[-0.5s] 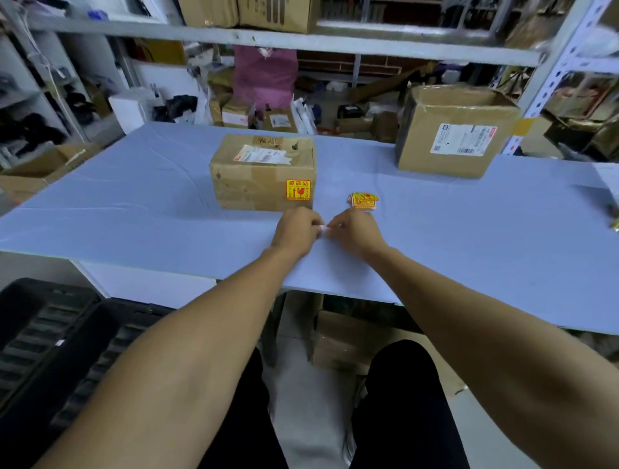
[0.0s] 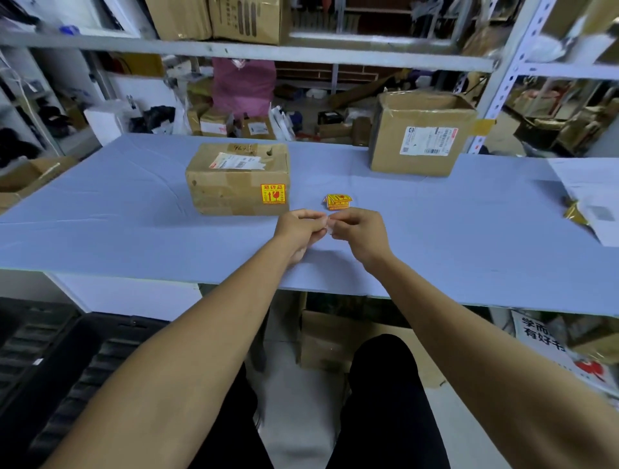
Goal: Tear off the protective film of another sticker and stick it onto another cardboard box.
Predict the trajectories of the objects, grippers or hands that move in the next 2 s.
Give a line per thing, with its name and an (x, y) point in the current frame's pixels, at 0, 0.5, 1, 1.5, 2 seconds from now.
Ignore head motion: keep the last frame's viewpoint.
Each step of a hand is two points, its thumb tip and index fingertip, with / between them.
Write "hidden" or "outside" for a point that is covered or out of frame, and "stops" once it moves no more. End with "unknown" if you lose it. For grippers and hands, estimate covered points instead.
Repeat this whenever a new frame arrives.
small white sticker backing film: (328, 224) (369, 210) (401, 194) (425, 84) hidden
left hand: (328, 223)/(326, 219) (367, 209)/(368, 206) (394, 195)/(395, 193) (426, 86)/(425, 85) (413, 80)/(411, 81)
right hand: (330, 223)/(328, 225) (374, 208)/(372, 207) (402, 190)/(402, 197) (463, 86)/(459, 97) (460, 76)/(457, 81)

